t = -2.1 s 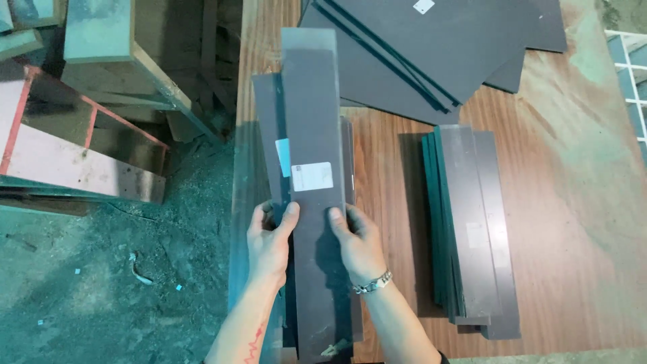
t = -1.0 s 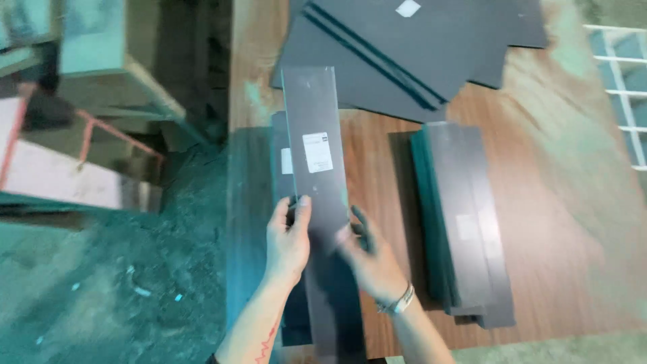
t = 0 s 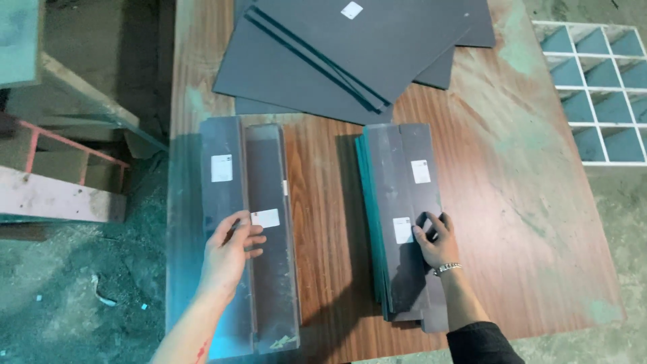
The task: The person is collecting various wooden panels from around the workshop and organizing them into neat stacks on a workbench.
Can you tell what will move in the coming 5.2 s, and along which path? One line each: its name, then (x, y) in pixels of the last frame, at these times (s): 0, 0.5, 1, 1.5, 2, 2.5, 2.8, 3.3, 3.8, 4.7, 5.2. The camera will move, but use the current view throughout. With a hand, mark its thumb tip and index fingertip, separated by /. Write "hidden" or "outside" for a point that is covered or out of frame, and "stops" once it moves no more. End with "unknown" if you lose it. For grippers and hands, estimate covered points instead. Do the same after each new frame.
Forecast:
dark labelled plank: (426, 214) (414, 206) (414, 206) (414, 206) (414, 206) (414, 206) (414, 206) (414, 206) hidden hidden hidden
dark labelled plank: hidden hidden outside outside outside outside outside (323, 263) (414, 276) (437, 215) (428, 214)
dark labelled plank: hidden hidden hidden hidden hidden hidden hidden (154, 207) (322, 246) hidden hidden
left hand: (245, 220)/(249, 213) outside/(18, 189) outside outside outside outside outside (92, 178)/(172, 176) (280, 227)/(341, 228) (317, 213)/(329, 217) (299, 220)/(313, 221)
right hand: (415, 229)/(427, 216) (220, 163)/(254, 141) outside outside outside outside outside (304, 347)/(354, 338) outside/(423, 339) (419, 274)/(447, 253) (409, 270)/(436, 252)

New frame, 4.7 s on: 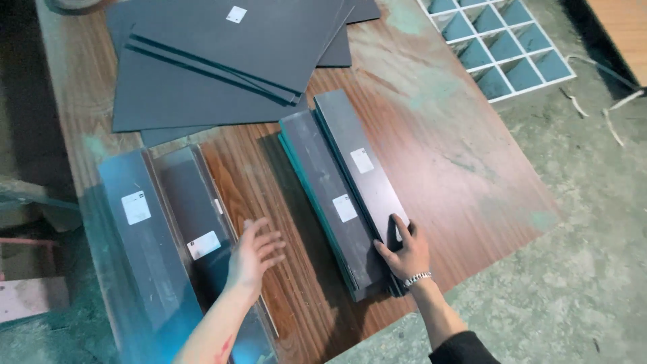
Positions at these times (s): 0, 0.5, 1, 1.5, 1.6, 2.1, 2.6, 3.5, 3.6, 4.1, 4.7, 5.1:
dark labelled plank: (371, 182) (362, 183) (364, 193) (366, 190) (364, 191) (363, 198) stops
dark plank with shavings: outside outside outside outside outside outside outside outside outside outside (4, 296) (204, 272)
left hand: (248, 219)/(266, 219) (227, 231)/(248, 228) (60, 277)/(114, 260) outside outside outside outside outside outside outside outside/(49, 239) (72, 322)/(77, 295)
right hand: (376, 243)/(395, 215) (365, 242)/(385, 217) (332, 256)/(370, 219) (355, 276)/(365, 236) (354, 275)/(366, 234) outside outside outside outside outside outside/(58, 306) (200, 325)/(237, 278)

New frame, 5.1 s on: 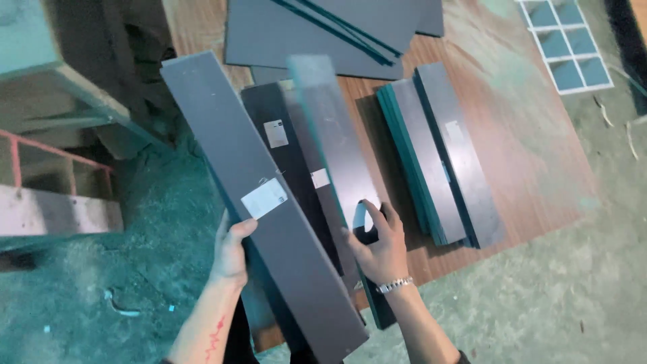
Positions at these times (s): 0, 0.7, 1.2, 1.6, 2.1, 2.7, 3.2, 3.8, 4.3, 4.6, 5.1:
dark plank with shavings: (352, 187) (329, 182) (329, 182) (329, 182) (329, 182) (329, 182) hidden hidden hidden hidden hidden
dark labelled plank: (268, 202) (274, 206) (340, 188) (423, 154) (438, 157) hidden hidden hidden hidden hidden hidden
dark labelled plank: hidden hidden (275, 210) (281, 213) (316, 197) (423, 170) (433, 163) stops
dark plank with shavings: hidden hidden hidden hidden hidden (303, 187) (326, 177) (349, 173) (318, 175) (323, 177) (323, 177)
left hand: (269, 204)/(234, 193) (272, 228)/(251, 196) (272, 229)/(252, 203) (308, 210)/(258, 203) (323, 208)/(303, 208) (310, 180)/(282, 182) (305, 169)/(294, 180) (284, 177)/(274, 164) (106, 173)/(117, 162) outside outside
right hand: (341, 231)/(366, 199) (296, 245)/(319, 199) (336, 236)/(367, 190) (415, 187)/(437, 173) (365, 185)/(364, 180) (435, 165)/(437, 156) (408, 171)/(411, 165) (341, 224)/(364, 189) (301, 186)/(326, 157) outside outside

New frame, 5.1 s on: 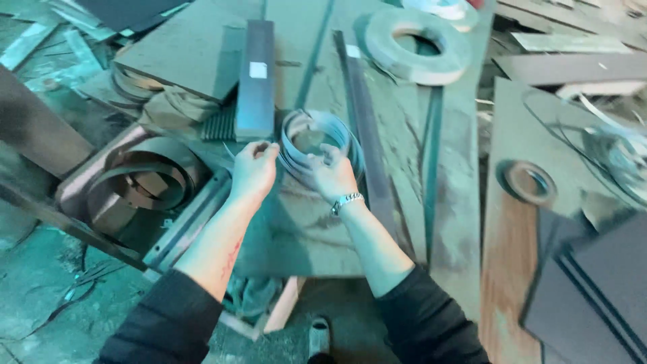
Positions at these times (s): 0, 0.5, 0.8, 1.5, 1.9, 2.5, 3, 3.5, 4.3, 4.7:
dark labelled plank: (258, 76) (262, 69) (265, 53) (348, 205) outside outside outside outside stops
left hand: (276, 144)/(269, 145) (267, 93)/(247, 105) (261, 77)/(257, 93) (323, 190)/(336, 186) outside/(434, 352) outside outside outside outside outside
right hand: (310, 160)/(320, 149) (264, 99)/(275, 104) (245, 56)/(270, 87) (344, 300)/(356, 255) outside outside outside outside outside outside

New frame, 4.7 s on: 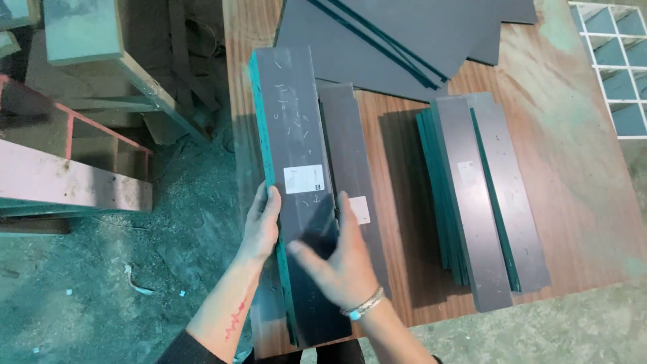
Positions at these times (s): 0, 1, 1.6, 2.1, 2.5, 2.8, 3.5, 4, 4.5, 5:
dark labelled plank: (304, 192) (437, 185) (526, 189) (491, 190) (493, 189) (480, 175) stops
dark labelled plank: hidden (336, 188) (453, 204) (461, 200) (464, 201) (447, 180) stops
left hand: (273, 190)/(276, 178) (313, 188)/(314, 173) (472, 184)/(438, 172) (478, 194)/(442, 182) (469, 192)/(432, 184) (414, 223)/(386, 209) (357, 323)/(346, 290) (501, 264)/(482, 230) outside outside
right hand: (297, 245)/(343, 195) (413, 231)/(473, 196) (512, 218)/(555, 187) (495, 208)/(514, 190) (497, 203)/(518, 186) (445, 227)/(457, 194) (383, 314)/(372, 276) (545, 270)/(556, 235) outside outside

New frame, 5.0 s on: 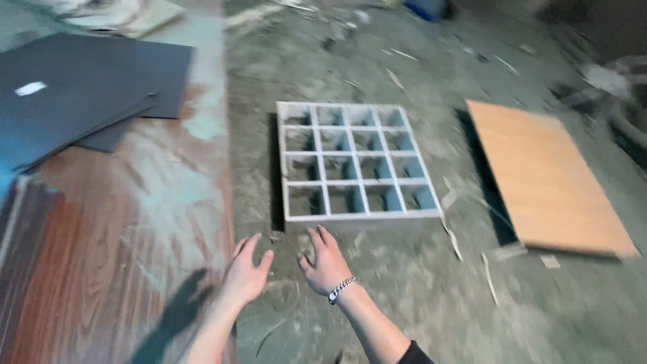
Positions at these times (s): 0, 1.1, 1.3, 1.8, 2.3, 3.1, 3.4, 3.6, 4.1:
bunch of large dark square panels: (40, 93) (40, 93) (39, 102) (50, 112) (49, 112) (27, 129) (3, 150) outside outside
left hand: (268, 252)/(258, 238) (77, 151)/(63, 166) (60, 169)/(42, 184) (39, 153)/(27, 174) (12, 169)/outside (1, 166)/outside (13, 177)/(3, 213) (15, 179)/outside (6, 174)/outside
right hand: (299, 259)/(308, 231) (177, 115)/(179, 113) (165, 113)/(172, 108) (175, 126)/(183, 135) (166, 105)/(182, 110) (102, 98)/(110, 91) (61, 102)/(58, 96) (52, 95)/(54, 88) (69, 88)/(81, 87)

